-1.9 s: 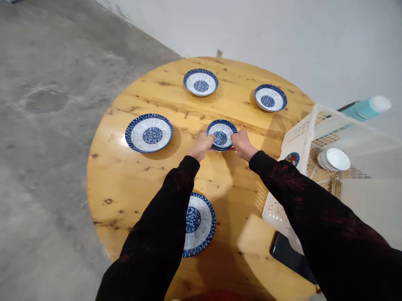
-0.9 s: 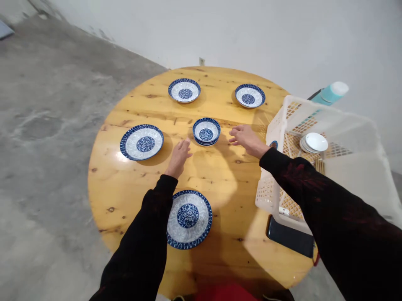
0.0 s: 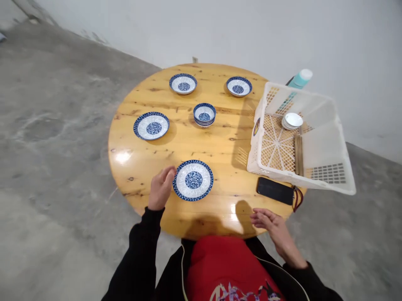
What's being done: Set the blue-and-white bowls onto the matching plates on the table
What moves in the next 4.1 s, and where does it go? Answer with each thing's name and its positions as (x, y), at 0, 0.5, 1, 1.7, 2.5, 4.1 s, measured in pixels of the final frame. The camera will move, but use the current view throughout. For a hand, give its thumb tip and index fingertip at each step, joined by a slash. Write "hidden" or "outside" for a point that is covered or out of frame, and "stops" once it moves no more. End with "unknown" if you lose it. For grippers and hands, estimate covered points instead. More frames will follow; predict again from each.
left hand: (173, 171)/(176, 170) (204, 279)/(204, 267) outside/(220, 296) outside (87, 231)/(101, 225) (194, 104)/(191, 109)
right hand: (257, 213)/(253, 212) (267, 260)/(260, 252) (264, 291)/(260, 279) (169, 287)/(175, 276) (180, 228)/(183, 222) unknown

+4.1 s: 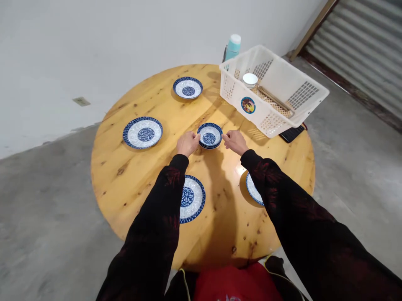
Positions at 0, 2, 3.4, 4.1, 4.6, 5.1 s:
blue-and-white bowl: (210, 135) (269, 182) stops
blue-and-white bowl: (210, 139) (210, 139) (210, 139) (210, 136) (210, 136) (198, 163)
left hand: (198, 136)/(197, 142) (259, 180)/(256, 184) (242, 167)/(241, 170) (197, 137)/(196, 138) (199, 136)/(199, 136) (180, 171)/(181, 179)

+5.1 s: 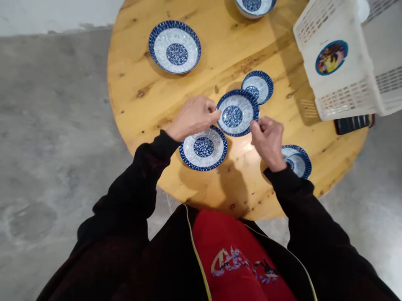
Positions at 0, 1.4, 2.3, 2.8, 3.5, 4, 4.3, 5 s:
blue-and-white bowl: (237, 113) (204, 146) stops
left hand: (218, 112)/(214, 123) (190, 143)/(191, 146) (170, 143)/(170, 150) (171, 210)/(173, 212) (196, 231)/(196, 232) (114, 202)/(119, 202) (125, 185)/(129, 186) (180, 118)/(179, 123)
right hand: (247, 127)/(252, 138) (218, 152)/(222, 160) (227, 162)/(228, 168) (238, 217)/(235, 220) (232, 238)/(228, 238) (157, 221)/(156, 223) (153, 215)/(153, 217) (224, 166)/(219, 168)

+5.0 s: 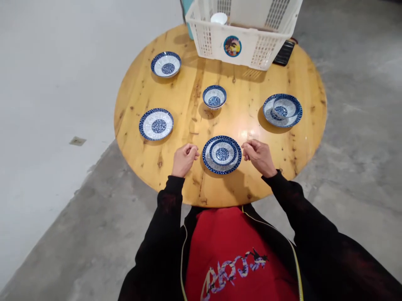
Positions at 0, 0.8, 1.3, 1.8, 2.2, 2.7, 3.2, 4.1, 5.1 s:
blue-and-white bowl: (214, 97) (213, 98) (217, 99) (191, 85) (156, 119) (155, 125) stops
left hand: (197, 148)/(198, 153) (202, 97)/(200, 102) (204, 96)/(203, 101) (176, 88)/(173, 94) (142, 119)/(139, 124) (142, 125)/(140, 129) (131, 123)/(131, 130) (124, 221)/(128, 225) (71, 166)/(73, 172)
right hand: (245, 146)/(243, 151) (226, 100)/(227, 107) (225, 100)/(226, 106) unknown

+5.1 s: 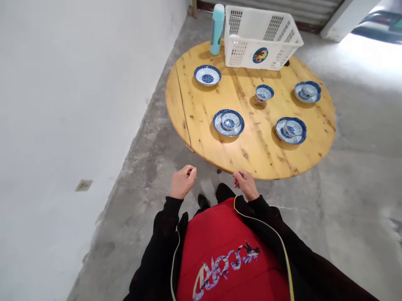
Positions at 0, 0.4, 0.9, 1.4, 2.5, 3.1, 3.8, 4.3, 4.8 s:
blue-and-white bowl: (264, 94) (264, 94) (264, 94) (264, 94) (264, 94) (249, 89) (208, 69) (206, 71) (206, 72)
left hand: (195, 169)/(195, 176) (201, 134)/(201, 140) (216, 111)/(214, 116) (221, 113)/(218, 118) (255, 84)/(253, 88) (241, 84)/(241, 87) (200, 64)/(199, 65) (198, 66)/(199, 69) (199, 66)/(200, 69)
right hand: (234, 172)/(234, 177) (243, 142)/(242, 146) (236, 124)/(236, 132) (235, 124)/(233, 131) (266, 95)/(267, 98) (252, 93)/(250, 94) (215, 74)/(213, 74) (212, 74)/(211, 75) (212, 75)/(210, 75)

